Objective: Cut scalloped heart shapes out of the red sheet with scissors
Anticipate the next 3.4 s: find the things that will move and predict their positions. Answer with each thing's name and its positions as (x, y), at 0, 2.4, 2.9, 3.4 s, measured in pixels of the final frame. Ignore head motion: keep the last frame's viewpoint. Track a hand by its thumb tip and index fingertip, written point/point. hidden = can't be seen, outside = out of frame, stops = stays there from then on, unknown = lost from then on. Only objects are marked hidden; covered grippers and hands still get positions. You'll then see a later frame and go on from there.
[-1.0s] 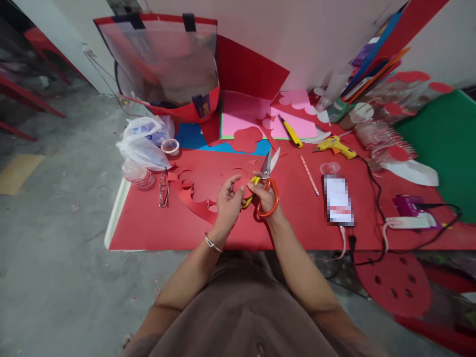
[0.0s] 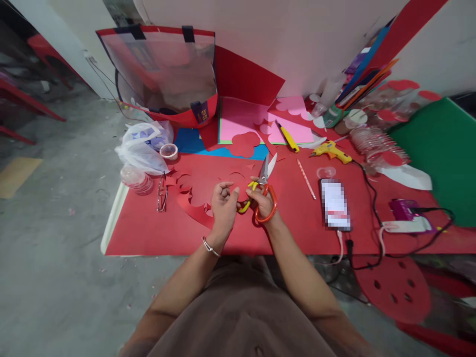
left hand: (239, 187)/(231, 185) (244, 190)/(241, 185) stops

